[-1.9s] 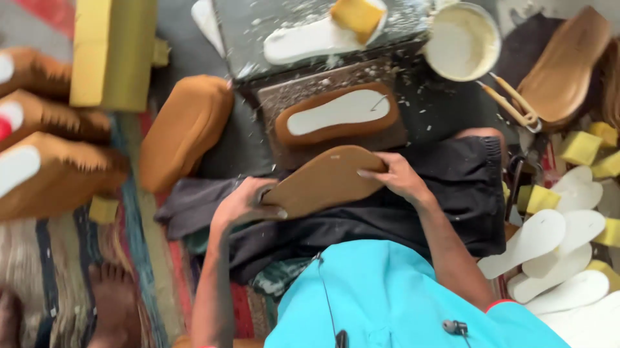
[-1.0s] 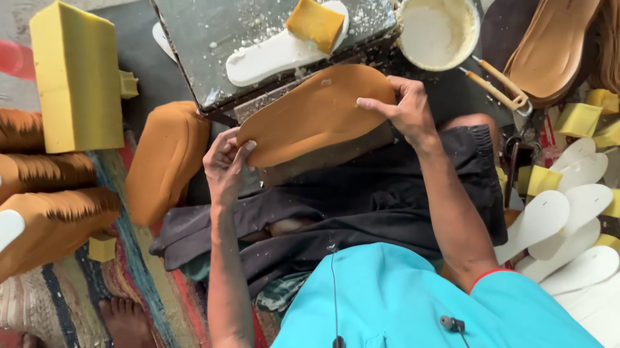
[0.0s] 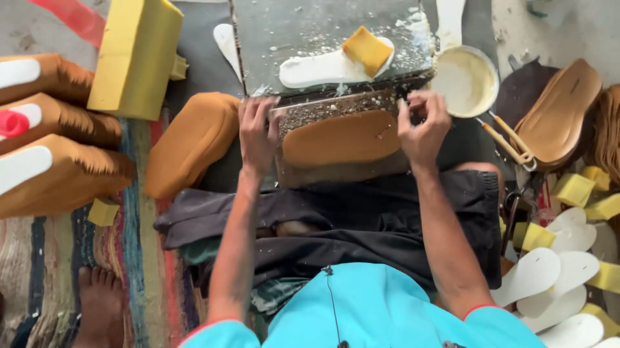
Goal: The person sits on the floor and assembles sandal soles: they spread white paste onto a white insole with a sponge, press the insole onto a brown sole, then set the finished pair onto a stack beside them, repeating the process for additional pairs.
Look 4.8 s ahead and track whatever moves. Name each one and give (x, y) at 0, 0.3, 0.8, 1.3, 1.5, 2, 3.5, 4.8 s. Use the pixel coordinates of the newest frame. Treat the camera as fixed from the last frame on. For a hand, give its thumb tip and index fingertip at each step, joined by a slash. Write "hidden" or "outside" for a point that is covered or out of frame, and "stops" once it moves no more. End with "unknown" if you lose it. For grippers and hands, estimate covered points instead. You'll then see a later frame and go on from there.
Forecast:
yellow paste sponge: (367, 50) (376, 47) (483, 102) (416, 63) (383, 53) (415, 43) (385, 27) (423, 31)
left hand: (279, 113)/(274, 98) (294, 99)/(289, 82) (301, 112)/(301, 94) (301, 120)/(304, 100) (280, 136)/(279, 113) (217, 173)/(199, 162) (225, 151)/(216, 134) (273, 84)/(270, 60)
right hand: (394, 103)/(408, 93) (377, 64)/(382, 46) (473, 112)/(481, 99) (397, 89)/(398, 66) (379, 63)/(369, 57) (401, 62)/(408, 44) (376, 44)/(386, 36) (445, 144)/(449, 132)

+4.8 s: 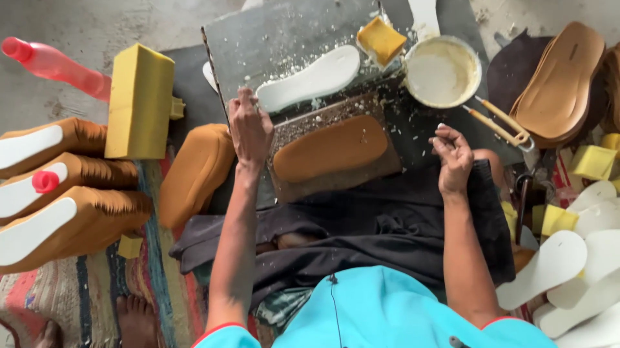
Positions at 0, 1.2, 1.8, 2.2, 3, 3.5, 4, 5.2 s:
left hand: (256, 112)/(250, 92) (253, 106)/(229, 90) (257, 106)/(256, 63) (264, 108)/(264, 80) (266, 118)/(260, 110) (265, 122)/(260, 106) (273, 123)/(265, 85) (271, 87)/(270, 82)
right hand: (437, 144)/(440, 132) (436, 141)/(439, 131) (437, 141)/(441, 132) (436, 142)/(441, 134) (301, 168)/(300, 150) (297, 137)/(281, 107) (303, 127)/(284, 106) (300, 126)/(281, 99)

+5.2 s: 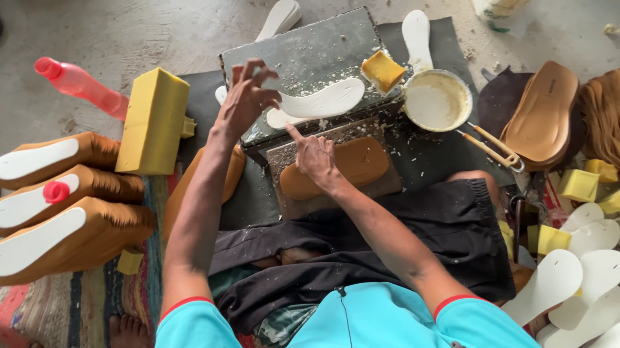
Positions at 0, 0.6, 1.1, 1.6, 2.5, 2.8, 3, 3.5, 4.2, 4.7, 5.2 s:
white insole: (318, 102) (293, 38) (322, 158) (328, 165) (335, 173) (336, 174) (337, 174) (331, 173) (350, 168) (356, 178) (338, 165)
brown sandal sole: (184, 189) (184, 189) (184, 189) (184, 189) (184, 189) (184, 189) (184, 189) (184, 189) (234, 154) (370, 132) (297, 149)
left hand: (281, 106)/(281, 102) (253, 46)/(246, 38) (256, 174)/(257, 170) (281, 179)/(263, 167) (298, 187)/(283, 180) (300, 187)/(285, 180) (300, 187)/(285, 180) (304, 197)/(316, 170) (220, 181)/(215, 183) (345, 179)/(360, 165) (259, 185)/(266, 174)
right hand: (304, 144)/(288, 119) (301, 133)/(296, 121) (377, 162)/(383, 145) (372, 154)/(378, 147) (365, 183)/(355, 169) (355, 188)/(341, 172) (357, 190)/(342, 173) (357, 196)/(341, 174) (371, 197)/(360, 167) (365, 205)/(370, 192) (364, 181)/(368, 174)

